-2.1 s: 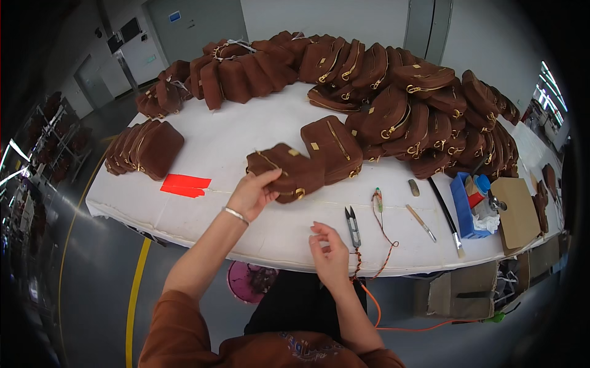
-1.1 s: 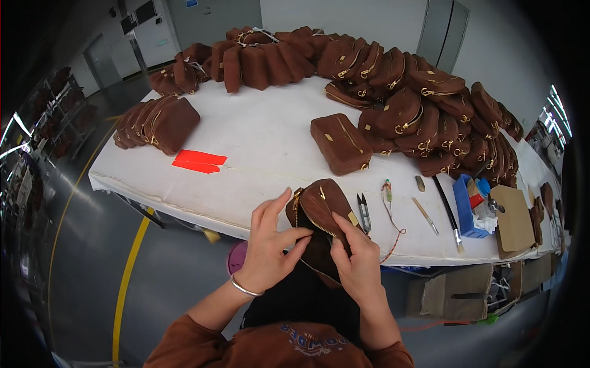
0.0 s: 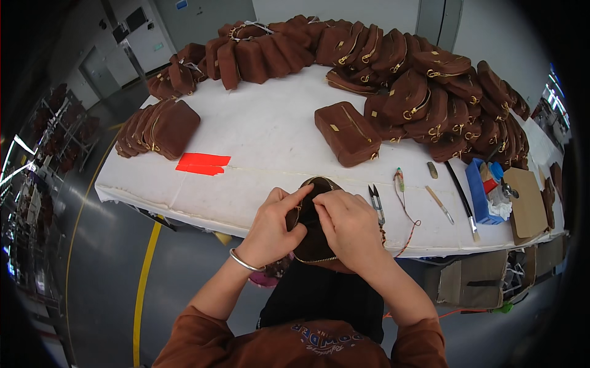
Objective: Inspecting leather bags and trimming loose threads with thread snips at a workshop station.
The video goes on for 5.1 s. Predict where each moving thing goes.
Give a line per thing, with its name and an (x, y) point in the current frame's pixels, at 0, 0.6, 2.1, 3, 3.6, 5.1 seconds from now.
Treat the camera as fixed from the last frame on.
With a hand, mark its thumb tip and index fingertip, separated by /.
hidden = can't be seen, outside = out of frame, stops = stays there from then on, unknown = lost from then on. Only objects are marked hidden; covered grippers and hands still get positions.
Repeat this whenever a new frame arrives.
brown leather zip bag: (319, 228) (323, 226) (302, 176) (299, 178) (296, 177) (280, 182)
left hand: (298, 225)/(311, 187) (303, 228)/(313, 188) (305, 217)/(305, 206) (309, 224)/(304, 219) (300, 208)/(296, 206) (274, 185)/(272, 159)
right hand: (323, 206)/(323, 199) (314, 219)/(316, 219) (365, 176)/(363, 174) (449, 223)/(449, 222) (442, 239)/(442, 238) (295, 209)/(310, 177)

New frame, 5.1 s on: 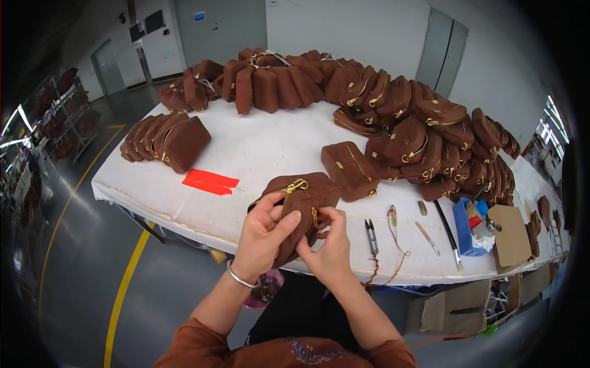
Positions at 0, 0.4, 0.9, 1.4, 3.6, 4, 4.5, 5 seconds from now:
brown leather zip bag: (297, 210) (309, 224) (301, 242) (315, 252) (330, 249) (329, 247) (329, 237) (334, 213)
left hand: (296, 212)/(293, 189) (298, 212)/(277, 192) (287, 227)/(284, 208) (303, 246)/(300, 242) (298, 230)/(293, 214) (280, 245)/(286, 234) (296, 207)/(317, 206) (325, 237)/(337, 226)
right hand: (305, 235)/(322, 209) (321, 225)/(321, 212) (306, 237)/(308, 225) (321, 228)/(319, 226) (423, 261)/(424, 259) (428, 267)/(428, 265) (416, 256)/(414, 251) (354, 250)/(358, 234)

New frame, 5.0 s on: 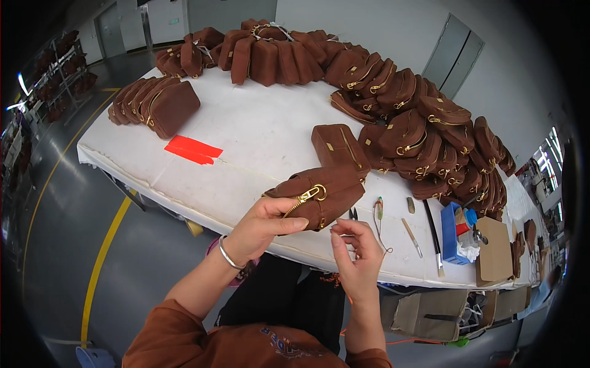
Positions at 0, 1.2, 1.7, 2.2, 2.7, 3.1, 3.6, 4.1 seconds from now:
brown leather zip bag: (316, 195) (320, 210) (314, 206) (305, 203) (297, 204) (297, 206) (302, 202) (311, 203)
black thread snips: (353, 215) (353, 215) (353, 215) (353, 215) (353, 215) (353, 215) (355, 224) (361, 235)
left hand: (303, 221)/(318, 210) (311, 229)/(320, 222) (307, 223)/(313, 216) (294, 229)/(299, 220) (287, 238)/(296, 232) (293, 225)/(297, 236) (301, 221)/(307, 224) (310, 215)/(316, 229)
right hand: (334, 239)/(340, 223) (318, 242)/(333, 233) (319, 256)/(320, 254) (246, 282)/(247, 271) (307, 241)/(314, 232) (301, 244)/(308, 244) (351, 224)/(357, 220) (363, 237)/(368, 218)

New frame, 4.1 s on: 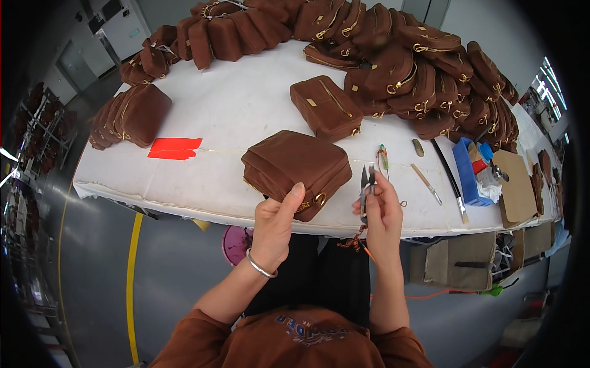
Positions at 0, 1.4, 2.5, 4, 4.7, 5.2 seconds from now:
black thread snips: (366, 193) (350, 209) (324, 237) (323, 236) (325, 239) (329, 242)
left hand: (298, 185)/(310, 198) (328, 200)/(336, 203) (287, 201)/(303, 200) (293, 203)/(307, 197) (299, 202)/(312, 201) (302, 206)/(312, 206)
right hand: (369, 195)/(370, 172) (335, 214)/(341, 196) (310, 235)/(315, 216) (315, 231)/(320, 207) (315, 226)/(316, 209) (318, 229)/(319, 215)

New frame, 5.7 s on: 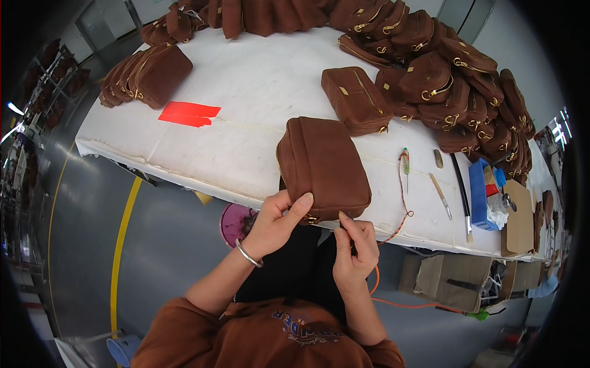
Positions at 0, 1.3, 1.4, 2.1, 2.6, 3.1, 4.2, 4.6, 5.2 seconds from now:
brown leather zip bag: (323, 168) (298, 165) (297, 166) (300, 169) stops
black thread snips: (351, 243) (314, 231) (312, 229) (320, 238) (313, 251) (296, 241) (306, 241) stops
left hand: (307, 198)/(316, 199) (273, 221)/(271, 217) (273, 220)/(271, 217) (274, 223)/(268, 223) (275, 224)/(274, 220) (274, 221)/(274, 216) (279, 224)/(278, 221) stops
right hand: (335, 228)/(340, 213) (307, 225)/(313, 198) (308, 227)/(313, 199) (310, 231)/(319, 203) (292, 253)/(296, 236) (293, 250)/(290, 235) (309, 234)/(288, 245) (305, 230)/(284, 245) (302, 228)/(288, 245)

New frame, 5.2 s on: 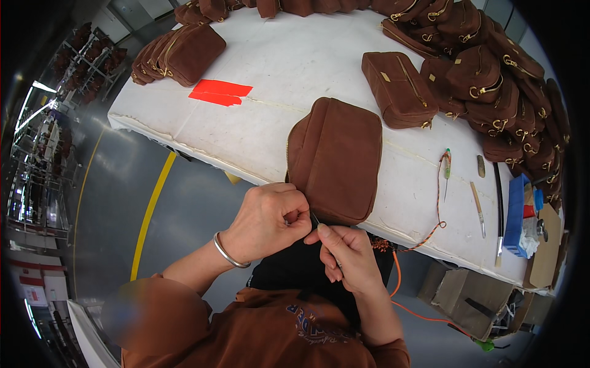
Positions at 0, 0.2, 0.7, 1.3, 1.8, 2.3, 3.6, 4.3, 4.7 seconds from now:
brown leather zip bag: (335, 160) (334, 160) (334, 160) (335, 160) (338, 160) (348, 139) (337, 175) (337, 165) (335, 164)
black thread snips: (324, 238) (324, 239) (323, 239) (335, 250) (414, 194) hidden (410, 197) stops
right hand: (324, 225)/(307, 241) (321, 227)/(306, 245) (320, 225)/(305, 242) (335, 239)/(317, 252) (408, 191)/(409, 190) (389, 159)/(395, 142) (338, 235)/(379, 188) (369, 227)/(371, 227) (327, 233)/(351, 220)

